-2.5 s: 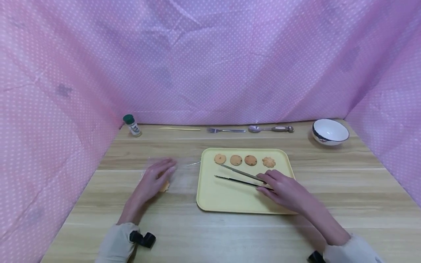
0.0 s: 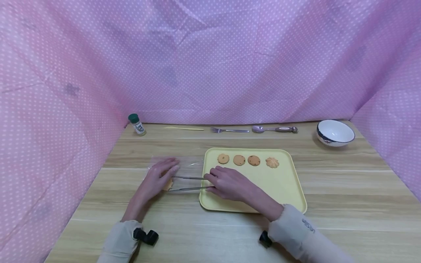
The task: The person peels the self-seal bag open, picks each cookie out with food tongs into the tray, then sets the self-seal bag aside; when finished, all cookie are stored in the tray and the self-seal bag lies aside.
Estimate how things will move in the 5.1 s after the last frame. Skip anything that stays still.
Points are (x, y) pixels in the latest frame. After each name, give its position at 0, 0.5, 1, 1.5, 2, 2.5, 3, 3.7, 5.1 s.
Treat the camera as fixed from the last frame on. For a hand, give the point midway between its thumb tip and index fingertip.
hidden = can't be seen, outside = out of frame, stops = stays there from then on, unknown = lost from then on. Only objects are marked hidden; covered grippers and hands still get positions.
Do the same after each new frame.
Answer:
metal food tongs: (196, 183) (193, 185) (191, 184) (191, 184) (193, 184) (200, 183) (208, 182) (227, 180) (246, 182)
round golden cookie: (168, 186) (168, 186) (168, 186) (168, 185) (169, 185) (172, 182) (180, 179) (198, 175) (219, 173)
right hand: (205, 186) (201, 186) (201, 187) (201, 187) (202, 187) (208, 187) (217, 186) (235, 185) (255, 187)

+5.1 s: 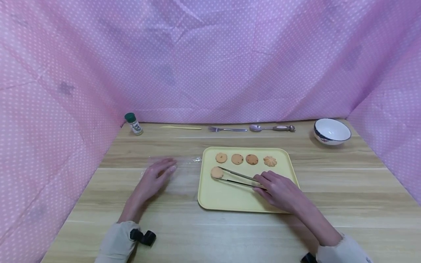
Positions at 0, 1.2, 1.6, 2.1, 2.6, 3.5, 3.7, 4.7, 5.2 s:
metal food tongs: (245, 180) (246, 180) (236, 179) (222, 178) (211, 177) (193, 177) (191, 177) (187, 177) (186, 177)
right hand: (254, 185) (254, 185) (244, 184) (231, 183) (218, 183) (201, 182) (200, 182) (194, 182) (193, 182)

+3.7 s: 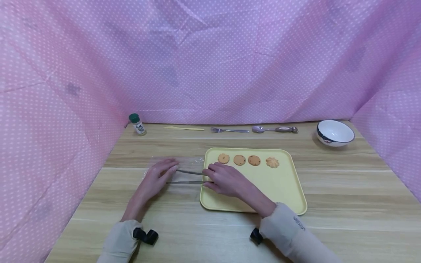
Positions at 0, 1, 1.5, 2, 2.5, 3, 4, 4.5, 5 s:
metal food tongs: (194, 178) (189, 178) (188, 177) (187, 177) (189, 177) (192, 178) (206, 179) (212, 180) (218, 180)
round golden cookie: hidden hidden hidden hidden hidden hidden (178, 176) (183, 176) (190, 176)
right hand: (202, 182) (197, 182) (196, 182) (195, 182) (197, 183) (200, 183) (214, 185) (219, 184) (227, 185)

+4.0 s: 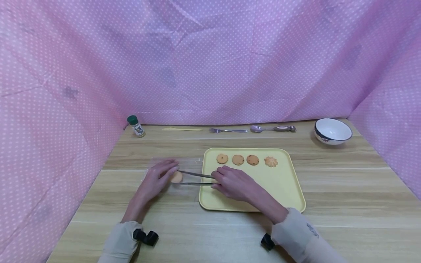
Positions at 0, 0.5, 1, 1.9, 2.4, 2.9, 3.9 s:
metal food tongs: (204, 180) (210, 180) (216, 180) (234, 178) (244, 177) (252, 178) (265, 186)
round golden cookie: (176, 177) (181, 177) (188, 176) (205, 170) (215, 167) (224, 166) (237, 175)
right hand: (212, 185) (217, 184) (225, 185) (244, 184) (253, 182) (263, 183) (276, 194)

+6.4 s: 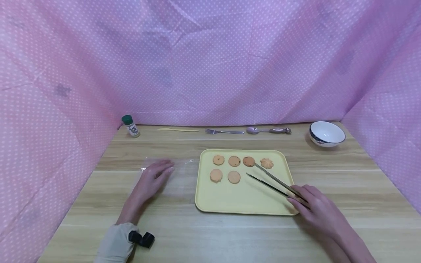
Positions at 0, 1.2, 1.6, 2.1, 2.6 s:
metal food tongs: (279, 186) (311, 179) (316, 180) (321, 180) hidden
right hand: (291, 196) (318, 190) (324, 195) (331, 194) unknown

